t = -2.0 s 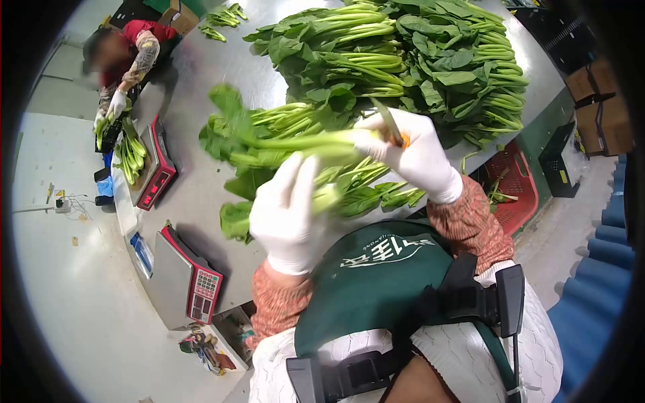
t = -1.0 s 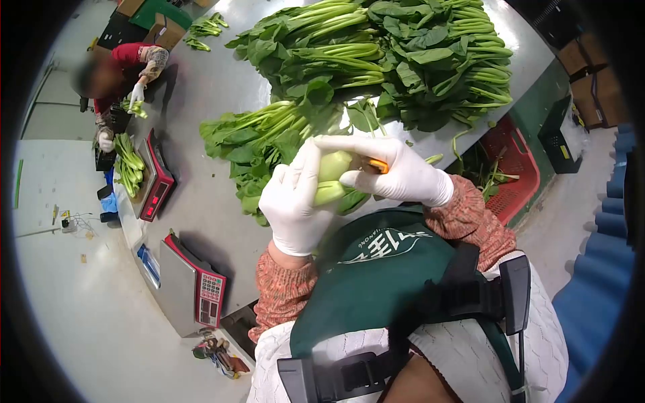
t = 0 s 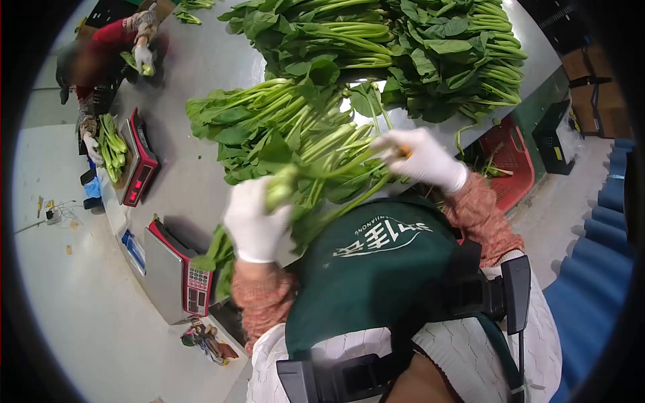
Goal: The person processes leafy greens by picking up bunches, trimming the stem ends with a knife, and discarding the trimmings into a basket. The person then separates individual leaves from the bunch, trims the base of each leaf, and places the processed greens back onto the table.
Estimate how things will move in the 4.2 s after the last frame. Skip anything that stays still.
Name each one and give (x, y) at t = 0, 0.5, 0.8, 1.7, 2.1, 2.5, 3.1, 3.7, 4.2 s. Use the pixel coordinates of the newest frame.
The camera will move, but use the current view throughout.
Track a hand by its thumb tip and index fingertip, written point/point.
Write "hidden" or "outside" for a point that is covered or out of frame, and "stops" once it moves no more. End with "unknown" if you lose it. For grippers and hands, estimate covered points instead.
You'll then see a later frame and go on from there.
knife with orange handle: (401, 151) (349, 124) (380, 116) (363, 117) (407, 113) (417, 112) (388, 122) (361, 114) (401, 94)
bunch of leafy greens: (264, 201) (224, 221) (218, 224) (285, 181) (220, 179) (225, 140) (202, 55) stops
bunch of leafy greens: hidden hidden hidden hidden hidden hidden hidden (282, 154) (251, 161)
left hand: (282, 196)/(273, 180) (234, 203)/(220, 196) (231, 208)/(217, 203) (314, 179)/(303, 157) (142, 192)/(141, 174) (154, 157)/(159, 149) (299, 140)/(284, 110) (296, 180)/(298, 160) (259, 187)/(236, 170)
right hand: (391, 161)/(377, 148) (351, 133)/(350, 123) (356, 130)/(352, 114) (372, 125)/(359, 97) (397, 114)/(391, 87) (409, 111)/(404, 88) (383, 125)/(376, 104) (347, 118)/(348, 105) (355, 109)/(348, 95)

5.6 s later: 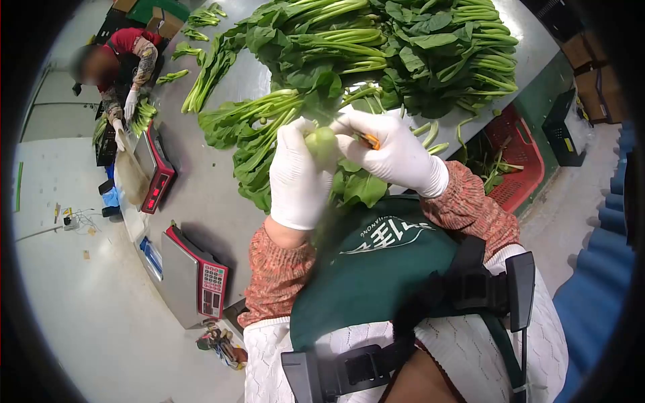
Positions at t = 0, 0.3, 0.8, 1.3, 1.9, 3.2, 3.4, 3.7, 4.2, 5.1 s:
knife with orange handle: (363, 137) (371, 143) (449, 82) (432, 147) (403, 155) (509, 144) (407, 150) (453, 147) (371, 176) (443, 139)
bunch of leafy greens: (321, 149) (340, 139) (220, 182) (258, 192) (268, 192) (247, 209) (262, 198) (241, 217) (261, 192) (261, 190)
loose leaf trimmings: hidden hidden (391, 158) (380, 168) (395, 161) (445, 151) (418, 176) (388, 154) (460, 164) (460, 164)
left hand: (331, 157)/(308, 119) (358, 183)/(331, 113) (234, 176)/(220, 162) (275, 182)/(264, 170) (282, 178)/(275, 168) (259, 191)/(251, 183) (277, 178)/(268, 170) (252, 198)/(243, 193) (273, 174)/(264, 162) (281, 180)/(269, 166)
right hand: (336, 148)/(335, 136) (339, 155)/(348, 144) (438, 83)/(439, 70) (415, 146)/(412, 139) (386, 156)/(375, 133) (506, 138)/(501, 129) (411, 154)/(405, 141) (445, 154)/(444, 146) (352, 189)/(340, 174) (444, 147)/(435, 132)

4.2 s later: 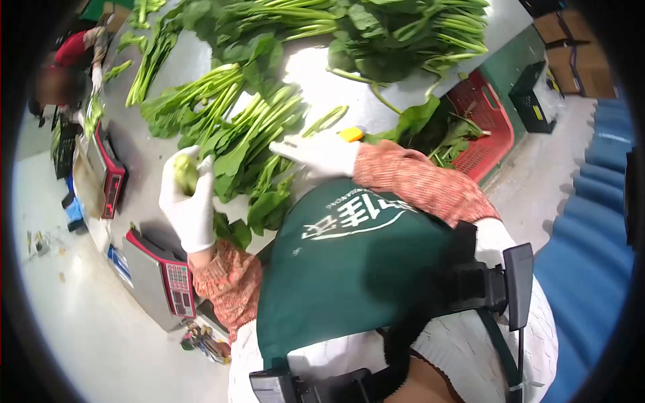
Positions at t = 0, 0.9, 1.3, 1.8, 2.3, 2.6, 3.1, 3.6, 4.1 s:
knife with orange handle: (322, 149) (402, 102) (295, 94) (305, 96) (331, 92) (345, 88) (291, 111) (323, 100) (289, 92)
bunch of leafy greens: (193, 183) (196, 181) (178, 222) (208, 175) (252, 151) (226, 169) (220, 179) (174, 220) (221, 189)
leafy green stalk: hidden (257, 130) (242, 130) (199, 125) hidden hidden hidden hidden hidden
leafy green stalk: hidden hidden hidden hidden hidden hidden hidden (247, 148) (212, 142)
left hand: (205, 161)/(193, 149) (217, 165)/(203, 152) (187, 202)/(178, 197) (234, 149)/(222, 111) (265, 144)/(254, 124) (247, 164)/(233, 140) (243, 171)/(228, 162) (177, 196)/(154, 180) (239, 175)/(228, 148)
right hand: (302, 165)/(288, 149) (404, 112)/(393, 95) (296, 100)/(294, 94) (278, 111)/(270, 100) (325, 99)/(319, 87) (322, 94)/(312, 95) (267, 133)/(270, 125) (305, 109)/(298, 101) (276, 121)/(274, 122)

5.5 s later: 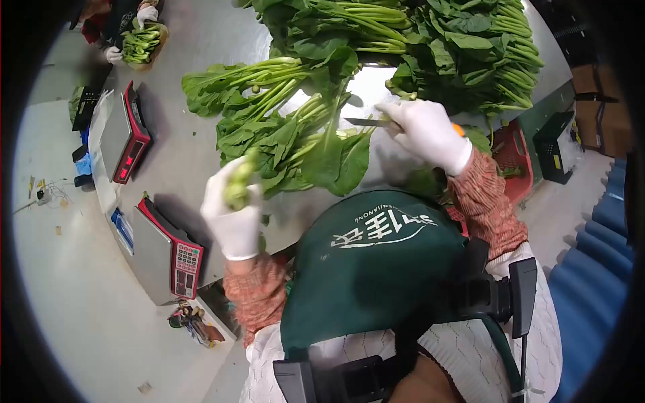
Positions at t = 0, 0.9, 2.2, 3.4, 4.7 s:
knife with orange handle: (393, 125) (353, 93) (378, 132) (397, 109) (365, 116)
bunch of leafy greens: (240, 189) (205, 211) (279, 177) (229, 145) (182, 48)
left hand: (253, 182)/(241, 160) (213, 185)/(189, 176) (313, 167)/(288, 147) (150, 136)/(155, 125) (287, 117)/(272, 101)
right hand: (391, 126)/(379, 106) (335, 97)/(335, 93) (372, 130)/(363, 120) (395, 115)/(397, 89) (365, 116)/(352, 92)

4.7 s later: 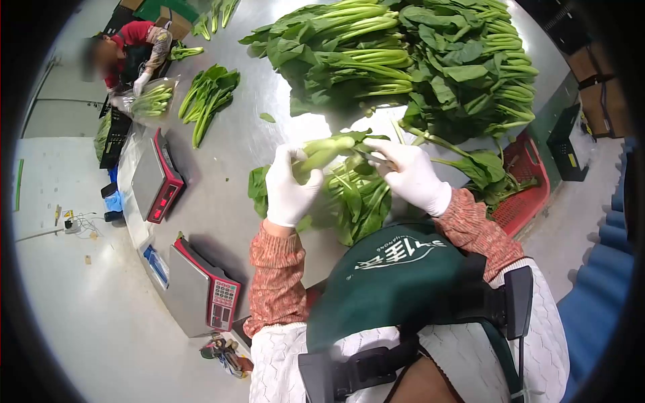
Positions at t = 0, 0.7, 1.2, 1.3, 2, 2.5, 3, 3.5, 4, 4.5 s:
knife with orange handle: (381, 161) (425, 165) (336, 156) (354, 144) (351, 156) (373, 180) (395, 156) (416, 126) (443, 165) (392, 198)
bunch of leafy greens: (307, 164) (324, 199) (233, 266) (241, 266) (279, 220) (323, 212) (306, 223) (242, 254) (241, 278) (249, 269)
leafy green stalk: hidden hidden (302, 168) (301, 162) (281, 189) (333, 184) hidden hidden hidden hidden
loose leaf trimmings: hidden hidden hidden hidden hidden hidden (368, 212) (368, 212) (392, 194) (392, 203)
left hand: (315, 168)/(301, 156) (331, 204)/(322, 176) (215, 254)/(207, 248) (220, 247)/(216, 246) (319, 205)/(314, 178) (331, 208)/(323, 189) (326, 225)/(325, 210) (219, 250)/(214, 234) (199, 280)/(192, 263) (210, 260)/(207, 244)
right hand: (381, 161)/(368, 142) (409, 149)/(399, 146) (341, 160)/(335, 156) (335, 153)/(334, 150) (335, 191)/(332, 178) (372, 182)/(356, 162) (379, 176)/(365, 157) (408, 127)/(399, 101) (432, 168)/(430, 168) (381, 211)/(365, 173)

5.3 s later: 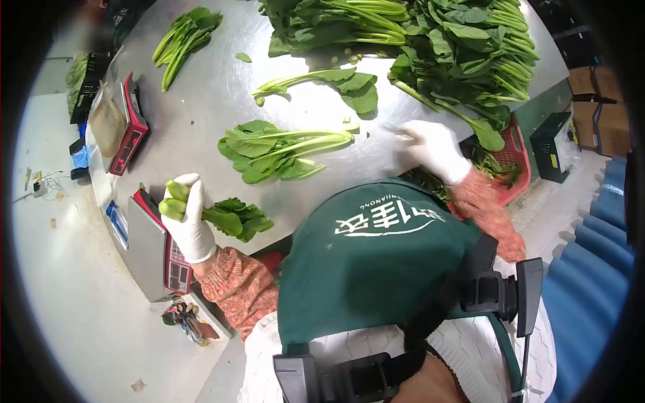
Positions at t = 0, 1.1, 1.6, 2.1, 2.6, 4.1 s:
knife with orange handle: (408, 138) (371, 111) (396, 112) (341, 114) (322, 94) (478, 148)
bunch of leafy greens: (210, 213) (316, 145) (243, 159) (223, 160) (166, 31) hidden
left hand: (198, 184)/(193, 176) (322, 148)/(326, 119) (231, 150)/(221, 127) (161, 164)/(169, 150) (145, 61)/(156, 72) outside
right hand: (404, 143)/(404, 133) (373, 113)/(366, 94) (393, 120)/(383, 111) (340, 121)/(334, 111) (330, 101)/(322, 79) (474, 151)/(476, 139)

